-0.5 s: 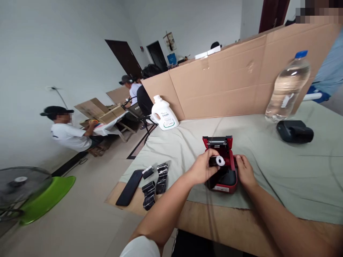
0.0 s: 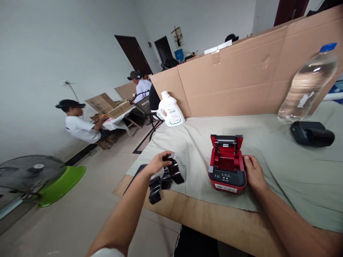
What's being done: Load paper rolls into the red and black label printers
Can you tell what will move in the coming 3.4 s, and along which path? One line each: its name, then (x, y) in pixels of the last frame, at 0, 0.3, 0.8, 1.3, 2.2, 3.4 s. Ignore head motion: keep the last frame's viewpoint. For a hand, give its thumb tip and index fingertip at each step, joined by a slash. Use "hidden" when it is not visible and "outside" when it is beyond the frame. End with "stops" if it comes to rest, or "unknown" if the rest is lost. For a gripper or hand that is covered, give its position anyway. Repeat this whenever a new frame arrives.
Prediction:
black paper roll with white core: (171, 161) (160, 152) (167, 150) (164, 155) stops
black paper roll with long tail: (166, 179) (166, 179) (166, 179) (194, 174) (233, 163) hidden
left hand: (172, 163)/(175, 155) (160, 151)/(163, 145) (164, 156)/(168, 148) (188, 180)/(198, 173) (230, 159)/(235, 157) (211, 171)/(215, 159)
right hand: (245, 155)/(242, 158) (244, 156)/(241, 158) (244, 156)/(241, 158) (244, 155)/(240, 157) (244, 155)/(241, 157) (243, 168)/(236, 161)

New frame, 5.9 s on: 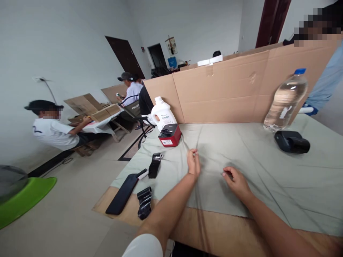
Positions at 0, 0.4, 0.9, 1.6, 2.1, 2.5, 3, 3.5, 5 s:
black label printer: (292, 142) (292, 142) (287, 138) (215, 172) (218, 179) (222, 179) stops
left hand: (196, 151)/(197, 151) (198, 161)/(200, 165) (204, 163)/(205, 166) (209, 169)/(205, 157) (219, 179)/(212, 159) (212, 177)/(215, 160) (212, 176)/(213, 161) (212, 177)/(215, 163) (215, 175)/(220, 173)
right hand: (224, 172)/(223, 171) (233, 192)/(230, 190) (277, 143)/(297, 136) (215, 185)/(221, 168) (221, 175)/(228, 161) (225, 173)/(230, 162) (227, 179)/(228, 160) (230, 169)/(225, 164) (231, 168)/(225, 165)

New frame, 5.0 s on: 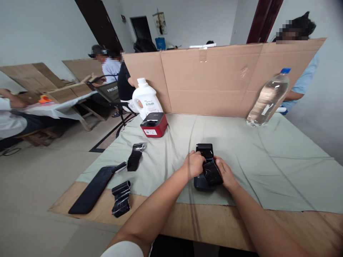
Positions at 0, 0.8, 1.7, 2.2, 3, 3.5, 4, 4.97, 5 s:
black label printer: (206, 171) (205, 170) (206, 169) (205, 171) (206, 176) (206, 180) (207, 180) (250, 137) (255, 136)
black paper roll with crinkled tail: (121, 197) (121, 197) (203, 176) (206, 171) hidden hidden hidden hidden hidden
thick black paper roll: (210, 170) (148, 186) (144, 178) stops
left hand: (200, 167)/(205, 164) (136, 183)/(148, 173) (201, 176)/(203, 170) (205, 168)/(206, 168) (194, 154)/(195, 154) (208, 174)/(207, 161) (208, 175)/(207, 161) (201, 161)/(197, 162) (201, 162)/(198, 162)
right hand: (217, 159)/(211, 157) (214, 161)/(211, 159) (215, 160)/(210, 158) (214, 160)/(210, 158) (221, 158)/(211, 159) (207, 171)/(206, 161) (206, 171)/(206, 160) (244, 141)/(263, 134) (248, 139)/(268, 133)

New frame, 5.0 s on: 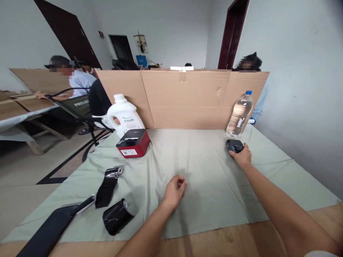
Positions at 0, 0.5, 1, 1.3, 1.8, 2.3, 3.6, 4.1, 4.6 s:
red label printer: (133, 143) (133, 143) (134, 145) (136, 143) (164, 155) (196, 182) (195, 182) (197, 185) (198, 186)
black label printer: (235, 146) (243, 149) stops
black paper roll with long tail: hidden hidden hidden hidden hidden hidden hidden (196, 182) (194, 175)
left hand: (188, 181)/(185, 182) (188, 186)/(187, 186) (148, 134)/(141, 130) (144, 145)/(129, 141) (167, 151)/(157, 147) (210, 214)/(200, 197) (182, 193)/(185, 164) (184, 191)/(185, 163) (179, 175)/(183, 164)
right hand: (230, 150)/(245, 143) (207, 161)/(208, 153) (196, 169)/(195, 168) (196, 168)/(195, 168) (198, 165)/(196, 164) (210, 159)/(197, 165) (204, 206)/(200, 200) (209, 206)/(205, 187) (199, 174)/(197, 176)

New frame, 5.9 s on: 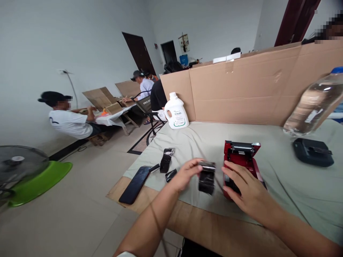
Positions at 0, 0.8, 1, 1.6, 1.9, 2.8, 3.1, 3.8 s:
red label printer: (242, 170) (242, 177) (244, 178) (244, 176) stops
black paper roll with long tail: (207, 175) (165, 151) (165, 141) (248, 175) (247, 177) hidden hidden hidden
left hand: (200, 165)/(205, 162) (164, 151)/(166, 146) (169, 144)/(169, 141) (246, 176)/(249, 168) (246, 175)/(247, 170) (231, 182)/(232, 167) (232, 183)/(234, 173) (223, 173)/(224, 162)
right hand: (233, 185)/(222, 170) (258, 198)/(251, 185) (268, 196)/(261, 185) (259, 195)/(254, 182) (254, 196)/(251, 185) (251, 200)/(248, 189) (243, 196)/(254, 173) (270, 185)/(264, 169)

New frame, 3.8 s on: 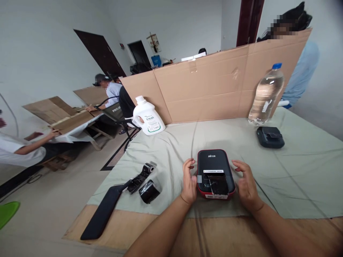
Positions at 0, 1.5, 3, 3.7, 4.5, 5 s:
red label printer: (215, 173) (158, 137) stops
black label printer: (270, 137) (270, 137) (227, 150) (208, 176) (213, 174) (214, 174)
left hand: (194, 177)/(196, 164) (147, 140)/(148, 139) (200, 166)/(202, 161) (205, 171)/(199, 157) (203, 172)/(202, 158) (202, 174)/(203, 159)
right hand: (236, 179)/(231, 164) (218, 184)/(215, 174) (227, 157)/(230, 143) (209, 175)/(217, 157) (214, 172)/(218, 158) (215, 171)/(218, 159)

